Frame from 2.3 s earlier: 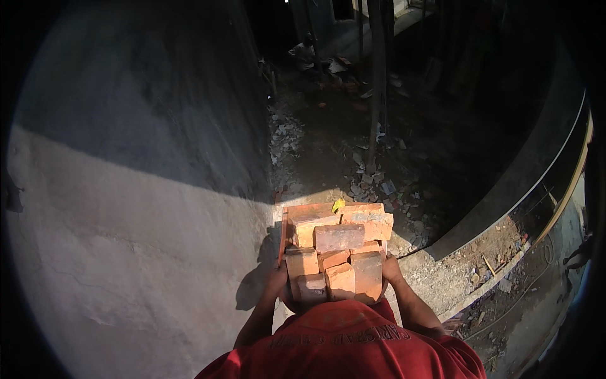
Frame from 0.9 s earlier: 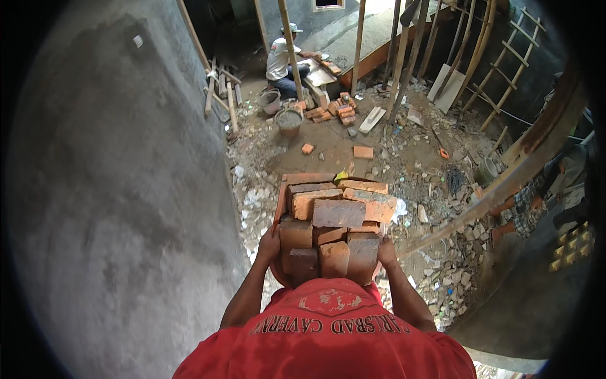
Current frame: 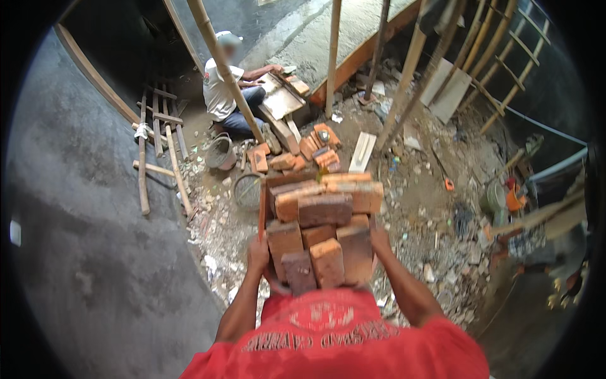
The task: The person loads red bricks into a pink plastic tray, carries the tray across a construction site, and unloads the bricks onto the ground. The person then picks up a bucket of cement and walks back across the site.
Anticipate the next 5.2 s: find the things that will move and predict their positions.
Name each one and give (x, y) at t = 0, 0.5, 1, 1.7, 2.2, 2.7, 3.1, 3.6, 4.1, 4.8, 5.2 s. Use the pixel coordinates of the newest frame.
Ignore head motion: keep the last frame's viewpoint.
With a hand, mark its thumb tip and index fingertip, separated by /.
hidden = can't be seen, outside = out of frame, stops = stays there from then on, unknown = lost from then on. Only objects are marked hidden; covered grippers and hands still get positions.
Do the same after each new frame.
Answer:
pink plastic tray: (317, 233) (314, 230) (313, 228) (305, 234) (306, 231) (308, 231) (311, 230) (311, 212) stops
white plastering float: (362, 153) (362, 153) (362, 153) (358, 157) (392, 190) (388, 174) stops
dark purple brick: (325, 209) (312, 207) (309, 202) (303, 194) (303, 194) (303, 194) (303, 194) (308, 192) (305, 197) (331, 167) (331, 167)
pale orange brick: (358, 195) (330, 198) (324, 195) (319, 186) (319, 186) (319, 186) (319, 186) (318, 188) (314, 187) (343, 152) (349, 153)
orange brick: (346, 178) (326, 193) (320, 193) hidden hidden hidden hidden hidden (321, 193) (352, 152) (357, 151)
grey-stained red brick: (355, 253) (333, 221) (329, 213) (325, 205) stops
light orange half brick: (327, 262) (317, 229) (317, 220) stops
dark purple half brick: (298, 271) (302, 236) (306, 228) stops
left hand: (263, 235)/(264, 239) (280, 228)/(285, 235) (285, 226)/(288, 231) (277, 229)/(280, 231) (277, 229)/(280, 231) (276, 229)/(278, 231) (278, 228)/(279, 232) (305, 201)/(300, 186) (305, 201)/(303, 187) (300, 192)/(295, 184) (298, 206)/(291, 198)
right hand: (368, 218)/(366, 229) (343, 212)/(346, 221) (335, 206)/(339, 215) (357, 156)/(367, 160) (397, 191)/(403, 195) (325, 141)/(333, 131) (317, 132)/(320, 121) (325, 193)/(311, 182) (323, 194)/(321, 185) (335, 162)/(340, 156) (311, 198)/(308, 189)

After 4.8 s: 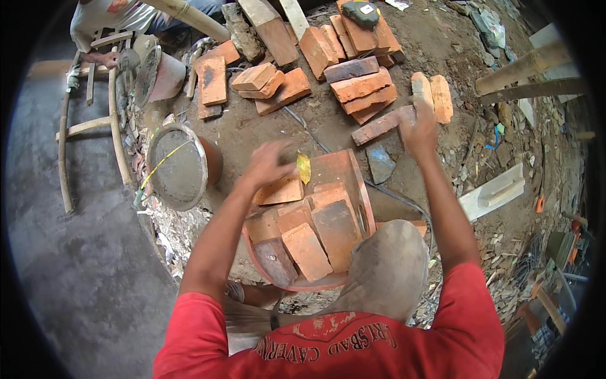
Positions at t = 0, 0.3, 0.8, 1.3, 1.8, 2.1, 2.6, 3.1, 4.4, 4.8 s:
pale orange brick: (421, 92) (439, 101) stops
orange brick: (441, 99) (455, 100) stops
grey-stained red brick: (337, 233) (337, 233) (337, 233) (337, 233) (346, 235) (345, 237) (352, 238) (352, 244) hidden (256, 98)
dark purple half brick: (276, 262) (276, 262) (276, 262) (276, 262) (276, 262) (276, 256) (270, 249) (287, 254) hidden hidden
left hand: (292, 172)/(286, 146) (284, 200)/(277, 172) (277, 203)/(268, 174) (424, 148)/(392, 110) (281, 218)/(263, 199) (296, 246)/(268, 236) (287, 231)/(259, 216) (296, 247)/(261, 224) (285, 230)/(259, 231) (299, 235)/(270, 228)
right hand: (396, 114)/(414, 101) (317, 186)/(318, 158) (396, 164)/(397, 154) (448, 221)/(452, 217) (360, 209)/(357, 179) (332, 233)/(327, 190) (345, 239)/(339, 202) (350, 247)/(347, 207) (251, 103)/(296, 77) (286, 164)/(312, 141)

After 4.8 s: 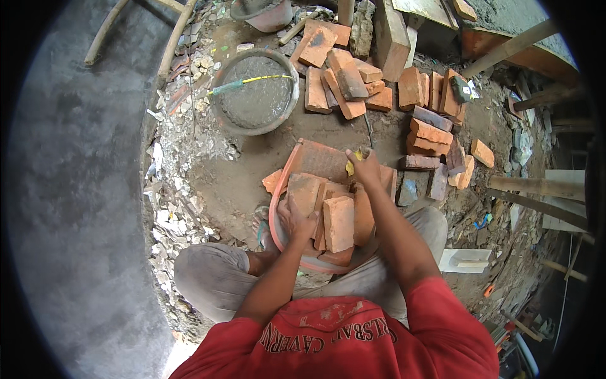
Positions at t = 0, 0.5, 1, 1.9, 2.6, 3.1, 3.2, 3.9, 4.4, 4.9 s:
pink plastic tray: (331, 207) (331, 207) (331, 207) (319, 212) (338, 210) stops
tan brick: hidden hidden hidden hidden hidden (306, 206) (302, 202) (302, 201) (297, 202) (336, 117)
left hand: (316, 215)/(291, 198) (314, 214)/(298, 194) (316, 216)/(303, 195) (278, 180)/(278, 180) (403, 176)/(391, 169) (314, 175)/(301, 162) (299, 196)/(280, 184) (309, 215)/(283, 191) (308, 213)/(281, 191) (343, 127)/(308, 110)
right hand: (344, 152)/(365, 147) (320, 100)/(318, 83) (329, 100)/(324, 80) (322, 128)/(321, 122) (491, 179)/(491, 186) (445, 215)/(448, 208) (390, 218)/(404, 202) (407, 178)/(389, 174) (427, 159)/(440, 163) (320, 232)/(356, 211)

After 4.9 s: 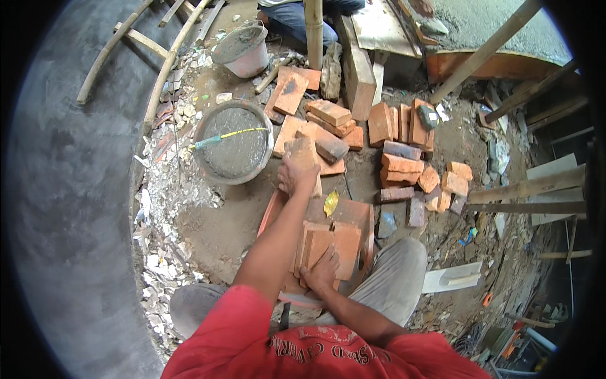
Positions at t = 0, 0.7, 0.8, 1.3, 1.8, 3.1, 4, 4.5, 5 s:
tan brick: (302, 163) (280, 139) stops
red brick: (320, 254) (310, 133) (310, 133) (310, 133) (310, 133) (310, 133) hidden hidden hidden
flat red brick: (347, 249) (347, 249) (347, 249) (337, 260) (362, 198) (345, 163) stops
light orange brick: hidden (286, 240) (293, 235) (298, 240) (298, 197) (307, 125) stops
brownish red brick: hidden (313, 249) (313, 249) (313, 249) (313, 249) (313, 249) (313, 249) (313, 249) (324, 239)
left hand: (312, 170)/(279, 157) (295, 245)/(273, 240) (289, 237)/(268, 235) (304, 237)/(285, 236) (302, 184)/(285, 185) (319, 149)/(291, 126) (299, 287)/(302, 260) (314, 251)/(300, 237) (328, 258)/(305, 244)
right hand: (301, 269)/(333, 246) (321, 184)/(333, 179) (324, 212)/(337, 208) (341, 262)/(350, 231) (363, 206)/(381, 180) (322, 304)/(322, 278) (385, 161)/(365, 170) (305, 110)/(325, 110) (330, 215)/(347, 212)

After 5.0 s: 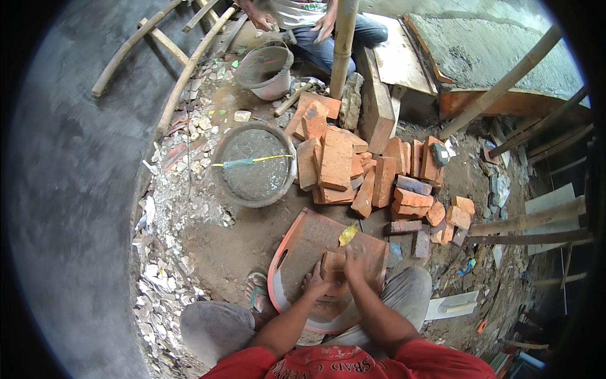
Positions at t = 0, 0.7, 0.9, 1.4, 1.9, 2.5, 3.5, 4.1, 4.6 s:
long orange brick: hidden hidden hidden hidden (385, 312) (385, 312) (385, 312) (384, 313) (394, 198)
brownish red brick: (336, 265) (370, 197) (370, 181) (361, 170) stops
broken red brick piece: (329, 275) (350, 227) (334, 187) (314, 110) (333, 111) hidden hidden hidden hidden
left hand: (337, 284)/(314, 269) (346, 223)/(343, 208) (330, 184)/(319, 175) (318, 113)/(305, 107) (201, 349)/(225, 343) outside/(233, 377) outside/(168, 352) outside/(177, 334) outside/(180, 338)
right hand: (345, 243)/(360, 242) (385, 191)/(388, 191) (375, 156)/(393, 159) (387, 294)/(399, 273) (380, 353)/(383, 348) outside outside (380, 309)/(382, 321) (385, 209)/(406, 201)

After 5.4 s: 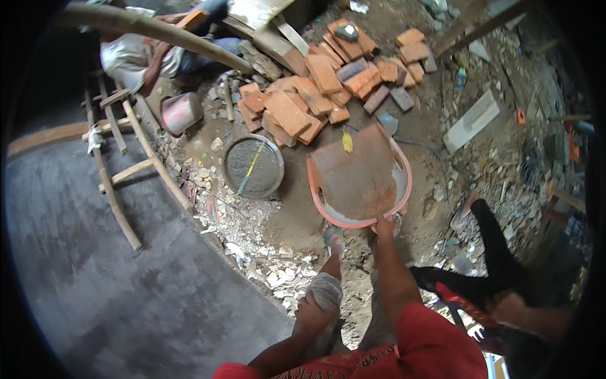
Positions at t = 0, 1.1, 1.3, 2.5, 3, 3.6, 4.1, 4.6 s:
pink plastic tray: (358, 176) (413, 305) (413, 302) (342, 306) (420, 245) (407, 173) (386, 214) (329, 303)
left hand: (334, 309)/(308, 292) (278, 301)/(272, 293) (266, 299)/(259, 291) (217, 261)/(218, 257) (228, 258)/(226, 249) (197, 303)/(196, 291) (171, 364)/(176, 356) (149, 301)/(154, 296)
right hand: (378, 213)/(383, 213) (442, 287)/(453, 278) (428, 294)/(442, 286) (376, 315)/(387, 313) (419, 249)/(431, 236) (430, 176)/(426, 161) (410, 214)/(415, 199) (350, 317)/(361, 306)

